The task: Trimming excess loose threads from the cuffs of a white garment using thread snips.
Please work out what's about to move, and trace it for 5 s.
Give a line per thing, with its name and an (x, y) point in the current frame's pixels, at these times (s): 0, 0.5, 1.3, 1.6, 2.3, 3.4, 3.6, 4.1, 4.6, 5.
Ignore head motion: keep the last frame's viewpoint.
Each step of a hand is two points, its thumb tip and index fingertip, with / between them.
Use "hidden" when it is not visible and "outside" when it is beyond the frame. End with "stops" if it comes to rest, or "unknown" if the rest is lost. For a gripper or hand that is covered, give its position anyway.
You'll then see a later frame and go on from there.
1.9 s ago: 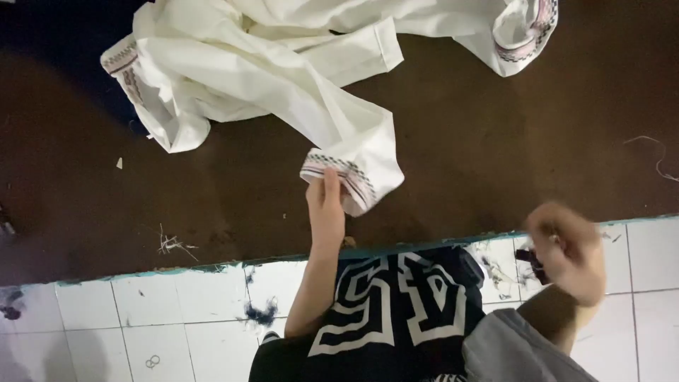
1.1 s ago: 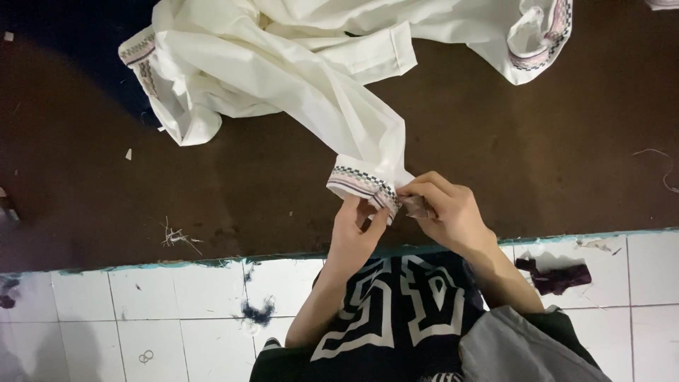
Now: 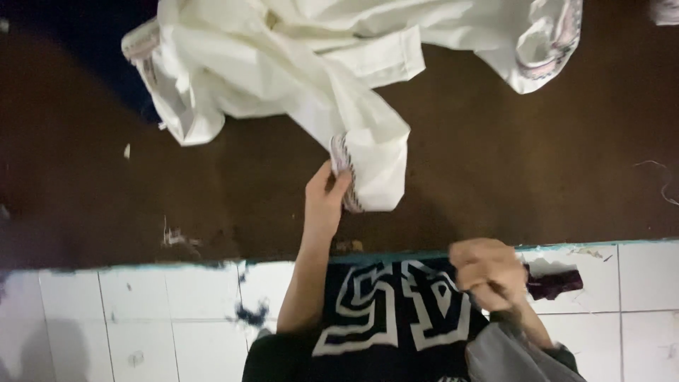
metal thread snips: (449, 224) (468, 221) (433, 241) (423, 242) (423, 234) (536, 208) (539, 210) (435, 207) (424, 209) (426, 209)
left hand: (349, 171)/(347, 159) (386, 205)/(386, 199) (393, 215)/(399, 211) (403, 222)/(411, 211) (386, 212)/(387, 211) (486, 331)/(490, 296) (442, 274)/(432, 279) (396, 200)/(396, 204) (391, 200)/(395, 209) (395, 206)/(400, 214)
right hand: (466, 274)/(459, 289) (440, 224)/(452, 199) (417, 225)/(402, 224) (421, 229)/(410, 225) (430, 244)/(432, 231) (514, 208)/(538, 198) (521, 216)/(537, 197) (425, 215)/(436, 197) (425, 214)/(431, 201) (419, 218)/(427, 199)

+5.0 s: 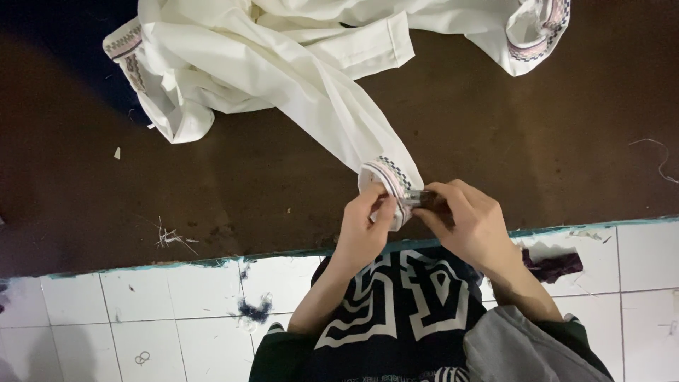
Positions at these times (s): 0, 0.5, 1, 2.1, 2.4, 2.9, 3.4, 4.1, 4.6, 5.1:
metal thread snips: (423, 199) (427, 191) (421, 202) (412, 196) (412, 198) (410, 202) (411, 215) (454, 195) (421, 210) (426, 223)
left hand: (392, 197)/(397, 205) (400, 213)/(401, 208) (383, 208)/(379, 191) (400, 212)/(389, 201) (396, 209)/(388, 203) (391, 211)/(390, 212) (380, 206)/(380, 217) (259, 221)/(255, 211) (357, 186)/(371, 178) (394, 209)/(403, 207)
right hand: (417, 209)/(424, 190) (421, 202)/(434, 184) (417, 210)/(428, 194) (412, 207)/(418, 191) (410, 207)/(416, 193) (414, 206)/(418, 199) (417, 219)/(419, 212) (440, 209)/(449, 185) (408, 207)/(404, 199) (407, 210)/(409, 207)

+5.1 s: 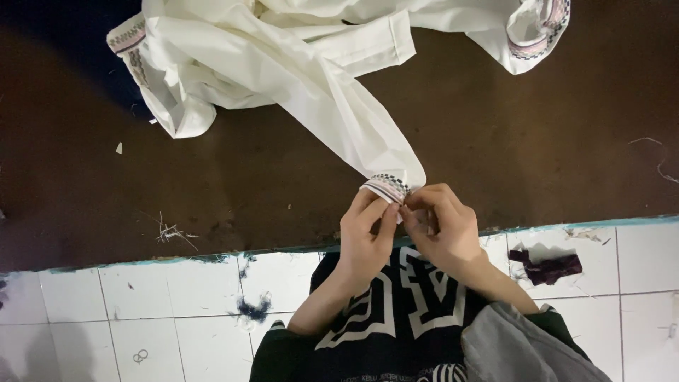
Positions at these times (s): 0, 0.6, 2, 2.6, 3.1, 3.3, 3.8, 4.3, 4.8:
metal thread snips: (426, 220) (436, 225) (429, 240) (422, 222) (416, 209) (418, 208) (421, 214) (428, 206) (420, 207)
left hand: (395, 206)/(404, 204) (396, 205)/(404, 210) (395, 221)/(401, 223) (368, 188)/(351, 158) (378, 197)/(340, 153) (379, 198)/(346, 153) (380, 193)/(378, 182) (382, 197)/(383, 201) (386, 201)/(385, 206)
right hand: (407, 207)/(409, 203) (427, 211)/(419, 218) (412, 228)/(419, 218) (514, 185)/(511, 166) (395, 216)/(400, 193) (397, 212)/(405, 194) (396, 214)/(401, 207) (411, 212)/(419, 192) (408, 217)/(423, 200)

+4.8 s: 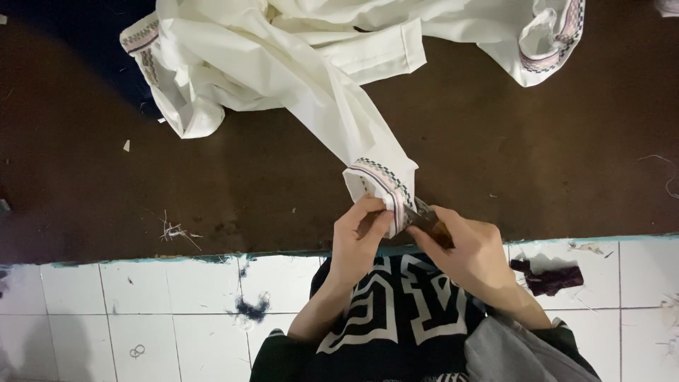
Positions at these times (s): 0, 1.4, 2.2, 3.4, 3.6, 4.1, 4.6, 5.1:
metal thread snips: (425, 218) (416, 216) (427, 205) (451, 221) (431, 206) (424, 209) stops
left hand: (391, 211)/(390, 216) (388, 207)/(395, 217) (395, 207)/(404, 216) (385, 192)/(389, 194) (389, 200)/(393, 210) (392, 204)/(394, 219) (388, 206)/(391, 218) (388, 211)/(393, 211)
right hand: (413, 228)/(429, 211) (411, 223)/(409, 219) (427, 214)/(426, 188) (435, 221)/(435, 217) (419, 222)/(430, 199) (421, 218)/(426, 207) stops

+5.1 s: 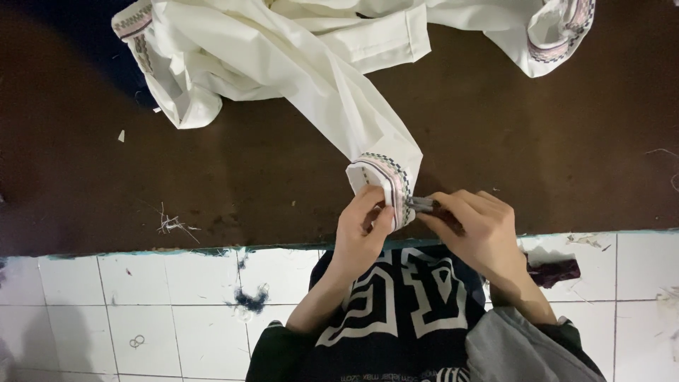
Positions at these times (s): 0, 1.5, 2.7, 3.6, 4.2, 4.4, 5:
metal thread snips: (424, 205) (430, 200) (439, 218) (423, 199) (422, 230) (426, 210) (419, 204)
left hand: (390, 205)/(396, 205) (379, 200)/(383, 217) (400, 221)/(404, 209) (389, 205)/(395, 217) (386, 198)/(393, 216) (383, 196)/(389, 209) (383, 201)/(387, 217)
right hand: (424, 216)/(433, 202) (420, 216)/(425, 193) (412, 219)/(413, 219) (419, 205)/(430, 188) (413, 236)/(422, 216) (418, 222)/(429, 202) (417, 213)/(428, 198)

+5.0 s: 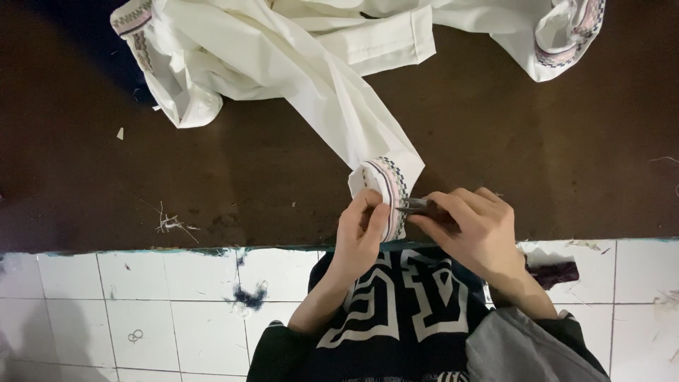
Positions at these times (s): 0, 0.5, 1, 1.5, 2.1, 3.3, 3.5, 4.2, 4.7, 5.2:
metal thread snips: (419, 207) (423, 213) (414, 215) (423, 208) (419, 210) (423, 212) (416, 222) (430, 196) (433, 201) (427, 199)
left hand: (383, 204)/(386, 220) (381, 198)/(383, 221) (387, 199)/(389, 218) (381, 188)/(385, 210) (390, 199)/(392, 210) (386, 197)/(388, 209) (385, 194)/(389, 206) (395, 200)/(398, 204) (398, 200)/(402, 208) (380, 194)/(389, 205)
right hand: (416, 217)/(428, 201) (414, 223)/(426, 210) (405, 222)/(420, 212) (418, 217)/(431, 204) (417, 216)/(432, 211) (419, 219)/(432, 208) (413, 225)/(425, 214) (406, 204)/(415, 175) (423, 185)/(422, 190) (418, 214)/(431, 191)

